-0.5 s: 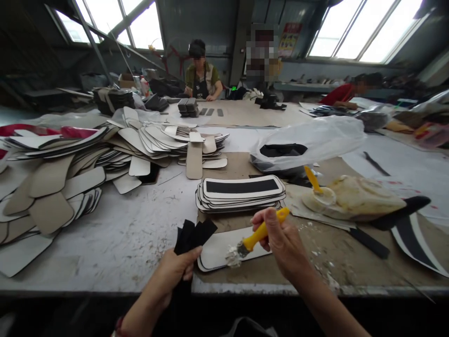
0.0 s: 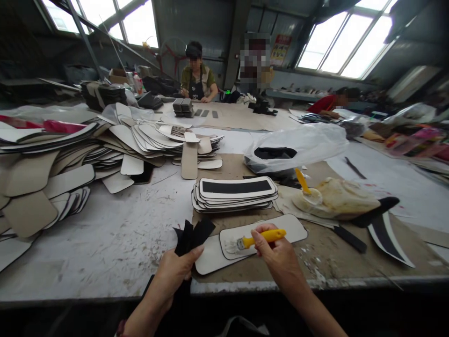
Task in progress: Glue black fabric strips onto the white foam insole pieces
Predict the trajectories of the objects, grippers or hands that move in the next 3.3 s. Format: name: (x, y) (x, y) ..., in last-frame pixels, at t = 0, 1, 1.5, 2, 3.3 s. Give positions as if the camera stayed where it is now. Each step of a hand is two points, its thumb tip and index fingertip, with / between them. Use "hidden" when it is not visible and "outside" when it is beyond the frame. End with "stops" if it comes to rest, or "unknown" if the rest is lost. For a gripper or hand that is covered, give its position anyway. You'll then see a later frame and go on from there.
yellow-handled glue brush: (255, 240) (291, 229) (278, 248) (269, 262) (285, 232)
bunch of black fabric strips: (189, 243) (193, 242) (191, 239) (189, 236) (177, 261)
white foam insole piece: (263, 236) (236, 248) stops
right hand: (254, 231)/(257, 236) (289, 225)/(288, 226) (271, 249)/(264, 248) (271, 261)/(262, 264) (271, 232)/(272, 240)

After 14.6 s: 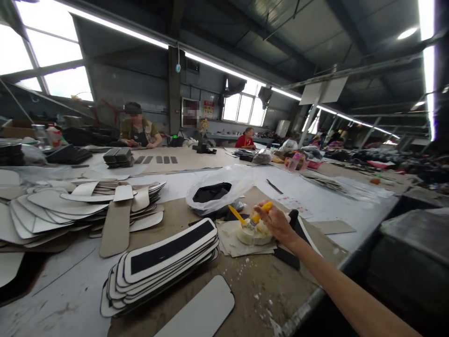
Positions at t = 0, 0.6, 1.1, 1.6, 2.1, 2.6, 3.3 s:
yellow-handled glue brush: (260, 213) (254, 226) (227, 304) (205, 322) (233, 287) (232, 288) outside
right hand: (257, 206)/(257, 211) (251, 226)/(251, 226) (232, 282)/(232, 285) (201, 309)/(206, 309) (233, 279)/(233, 282) (225, 292)/(222, 285) unknown

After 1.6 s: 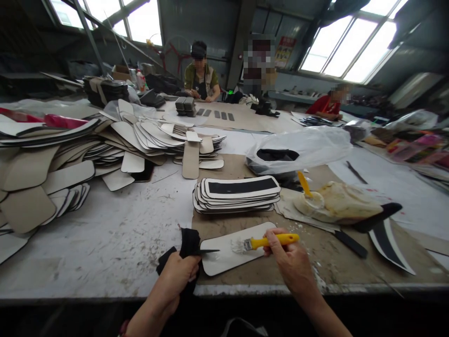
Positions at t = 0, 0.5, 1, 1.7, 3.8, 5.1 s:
yellow-handled glue brush: (267, 242) (298, 232) (313, 230) (208, 240) (289, 247) (267, 234)
bunch of black fabric strips: (187, 248) (191, 246) (175, 238) (147, 258) (176, 277) (197, 240)
black fabric strip: hidden hidden hidden hidden (243, 278) (240, 247)
left hand: (206, 251)/(192, 267) (209, 249)/(191, 269) (191, 239)/(181, 252) (166, 263)/(170, 280) (202, 293)/(188, 305) (208, 249)/(200, 243)
right hand: (267, 233)/(266, 236) (301, 227)/(298, 229) (305, 229)/(297, 224) (180, 267)/(183, 251) (281, 252)/(292, 261) (267, 236)/(269, 238)

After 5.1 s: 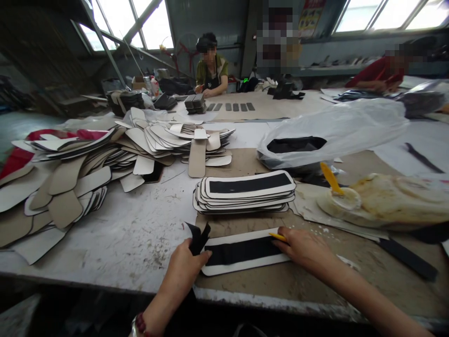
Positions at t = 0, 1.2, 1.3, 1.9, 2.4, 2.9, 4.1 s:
yellow-handled glue brush: (279, 238) (289, 231) (290, 230) (302, 229) (322, 234) (321, 220) (295, 164)
bunch of black fabric strips: (197, 241) (197, 238) (197, 238) (194, 238) (167, 249) (163, 232) (166, 191)
white foam insole piece: (244, 251) (242, 253) (242, 254) (245, 251) (242, 256) (244, 248) (245, 188)
black fabric strip: (244, 251) (240, 251) (241, 252) (245, 250) (243, 253) (245, 246) (245, 188)
left hand: (208, 251)/(201, 244) (206, 251)/(200, 256) (205, 250)/(201, 254) (206, 251)/(197, 259) (189, 260)/(179, 269) (181, 241)/(175, 262) (184, 190)/(171, 202)
right hand: (277, 240)/(280, 242) (286, 239)/(291, 241) (285, 239)/(291, 242) (287, 233)/(300, 243) (294, 234)/(302, 247) (295, 217)/(294, 231) (290, 164)/(296, 171)

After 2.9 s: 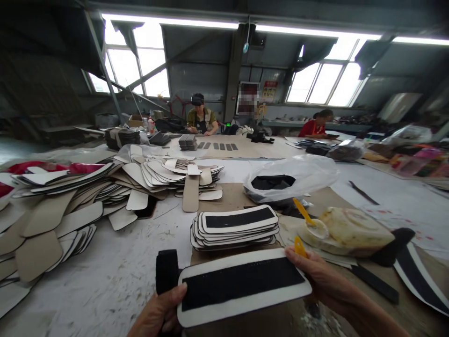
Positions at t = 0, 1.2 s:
yellow-handled glue brush: (300, 249) (276, 201)
bunch of black fabric strips: (167, 272) (170, 227)
white foam insole piece: (243, 285) (238, 223)
black fabric strip: (243, 283) (238, 223)
left hand: (186, 280)/(178, 308) (187, 226)/(174, 239)
right hand: (282, 248)/(284, 261) (272, 201)/(277, 206)

